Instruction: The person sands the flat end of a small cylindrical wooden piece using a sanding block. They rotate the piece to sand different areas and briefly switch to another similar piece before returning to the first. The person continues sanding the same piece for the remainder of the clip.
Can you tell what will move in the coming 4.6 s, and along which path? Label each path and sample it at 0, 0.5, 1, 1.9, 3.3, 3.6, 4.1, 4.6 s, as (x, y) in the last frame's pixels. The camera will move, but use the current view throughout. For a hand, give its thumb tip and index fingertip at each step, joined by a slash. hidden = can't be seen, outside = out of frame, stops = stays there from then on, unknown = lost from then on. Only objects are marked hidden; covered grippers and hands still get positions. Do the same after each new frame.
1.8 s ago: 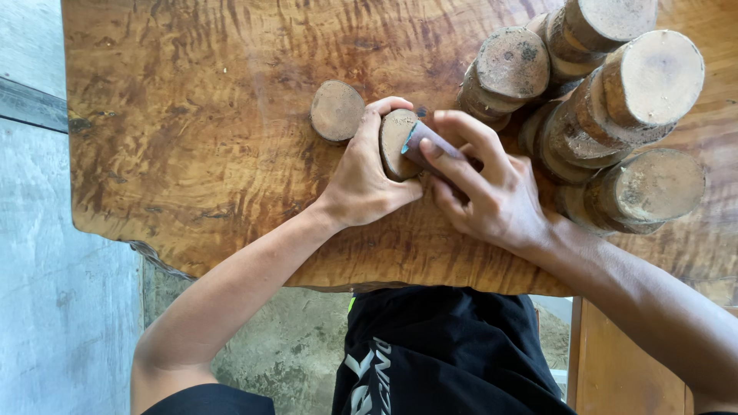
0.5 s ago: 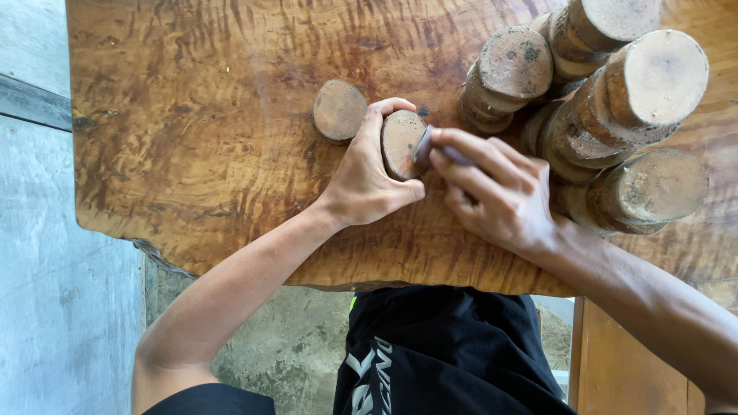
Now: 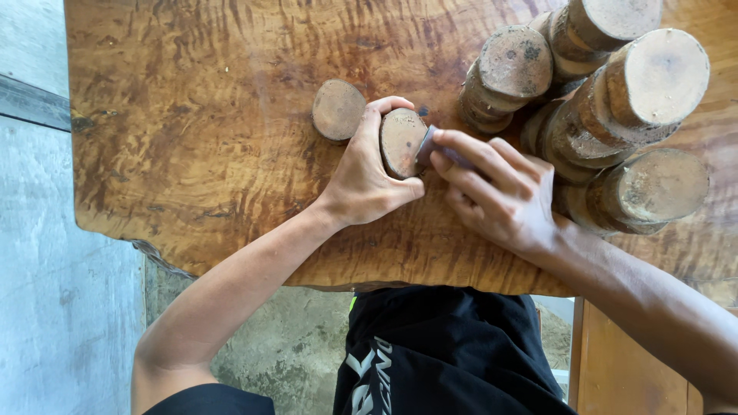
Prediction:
rolled purple-brown sandpaper: (451, 158) (454, 142) (446, 159) (444, 136) (452, 148) (444, 162) (457, 136) (440, 169)
right hand: (462, 169)/(435, 161) (456, 159)/(440, 150) (439, 169)/(435, 148) (446, 155)/(428, 125) (462, 164)/(436, 149) (460, 174)/(429, 159) (467, 158)/(442, 142) (456, 177)/(428, 165)

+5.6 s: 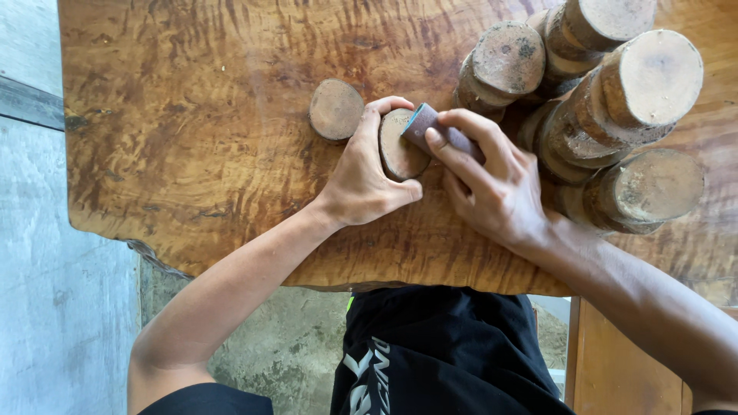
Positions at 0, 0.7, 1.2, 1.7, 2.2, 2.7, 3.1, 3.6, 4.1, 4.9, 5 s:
rolled purple-brown sandpaper: (444, 136) (441, 132) (441, 142) (433, 168) (425, 164) (440, 138) (434, 145) (442, 126) (431, 166) (451, 133) (451, 143)
right hand: (453, 154)/(428, 137) (448, 155)/(423, 138) (448, 164)/(424, 151) (444, 178)/(417, 169) (441, 176)/(411, 156) (453, 155)/(424, 139) (449, 159)/(417, 148) (450, 146)/(444, 100) (431, 176)/(433, 137) (448, 148)/(461, 100) (446, 163)/(458, 116)

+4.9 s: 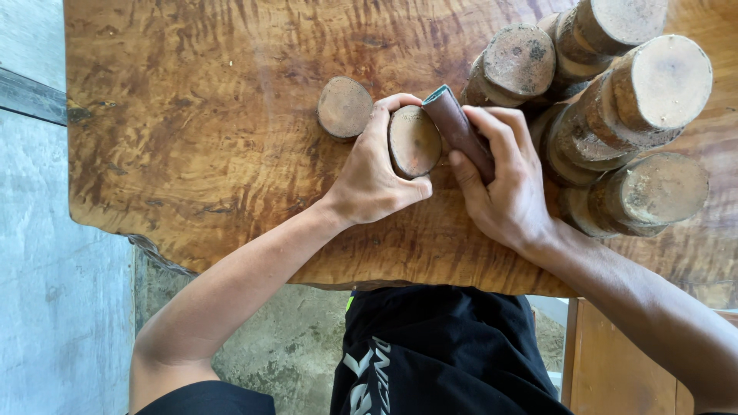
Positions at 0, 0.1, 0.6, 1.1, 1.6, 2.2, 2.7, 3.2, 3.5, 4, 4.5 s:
rolled purple-brown sandpaper: (460, 134) (459, 144) (448, 145) (444, 157) (448, 133) (437, 153) (443, 130) (446, 129) (445, 127) (445, 130) (432, 160)
right hand: (456, 148)/(471, 101) (454, 163)/(468, 116) (447, 173)/(459, 131) (446, 177)/(455, 144) (452, 160)/(461, 131) (443, 169)/(442, 138) (445, 150)/(438, 113) (448, 150)/(442, 114) (451, 150)/(445, 116) (447, 152)/(441, 118) (443, 170)/(432, 137)

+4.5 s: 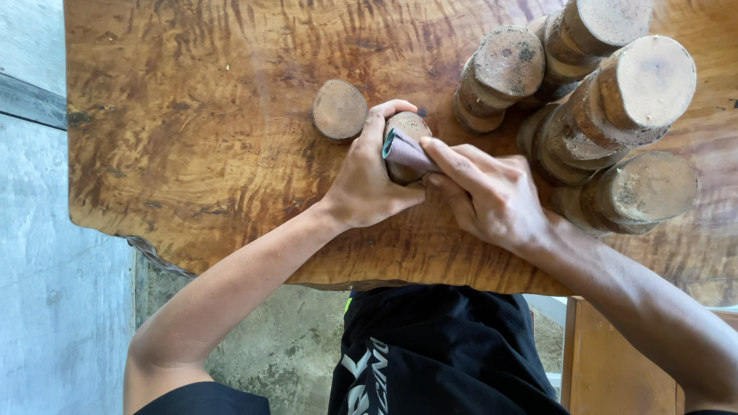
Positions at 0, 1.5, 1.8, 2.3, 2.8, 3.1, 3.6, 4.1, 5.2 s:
rolled purple-brown sandpaper: (423, 160) (422, 162) (436, 133) (427, 156) (434, 126) (427, 144) (430, 138) (433, 129) (442, 243)
right hand: (435, 170)/(423, 137) (434, 172)/(427, 139) (441, 154)/(435, 119) (438, 169)/(426, 137) (440, 151)/(428, 118) (434, 164)/(424, 132) (438, 155)/(427, 122) (442, 150)/(433, 114) (438, 239)/(435, 218)

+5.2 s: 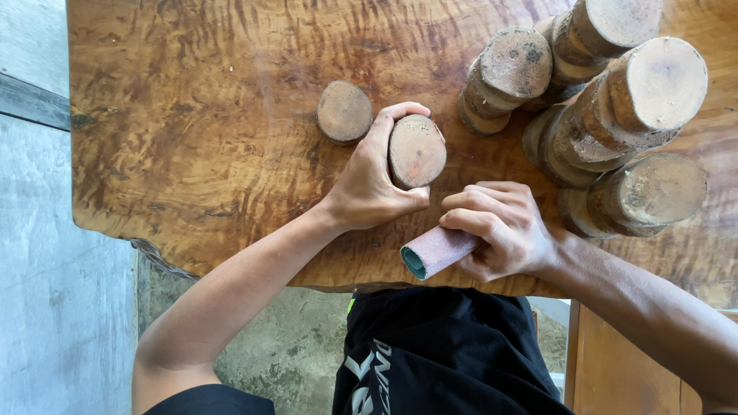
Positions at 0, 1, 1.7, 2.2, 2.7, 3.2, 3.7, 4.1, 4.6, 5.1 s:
round wooden slice: (417, 151) (411, 147) (404, 137) (411, 152) stops
rolled purple-brown sandpaper: (447, 247) (442, 196) (460, 192) (462, 152) (451, 144) (451, 139) (433, 167) (432, 168) (441, 134) (434, 150)
left hand: (423, 188)/(427, 108) (424, 187)/(424, 112) (425, 177)/(412, 100) (420, 191)/(423, 114) stops
right hand: (443, 243)/(441, 221) (465, 202)/(443, 179) (477, 200)/(471, 170) (459, 173)/(473, 136) (456, 169)/(462, 130) (449, 166)/(458, 129) (437, 184)/(442, 147) (439, 181)/(438, 149) (443, 160)/(445, 127) (444, 166)/(443, 135)

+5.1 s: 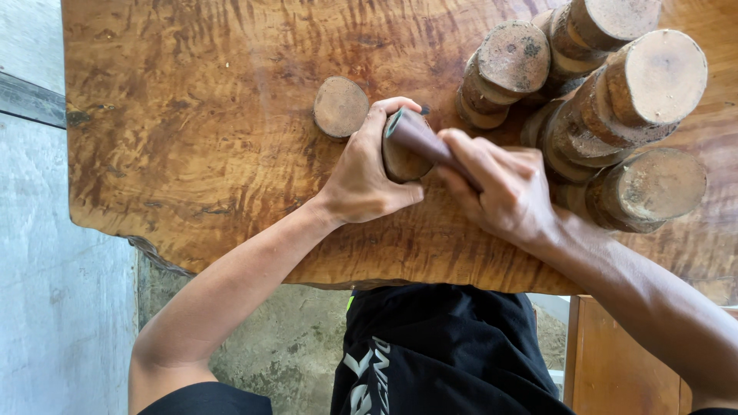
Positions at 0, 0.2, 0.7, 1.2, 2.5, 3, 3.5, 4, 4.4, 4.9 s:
rolled purple-brown sandpaper: (432, 148) (446, 131) (443, 137) (440, 161) (438, 155) (434, 171) (450, 147) (446, 179) (446, 181) (442, 168)
right hand: (442, 163)/(441, 132) (448, 155)/(451, 126) (448, 158)/(449, 129) (447, 170)/(447, 142) (445, 173)/(445, 145) (437, 181)/(439, 155) (447, 165)/(452, 140) (449, 183)/(450, 162) (450, 187)/(447, 164) (444, 181)/(442, 154)

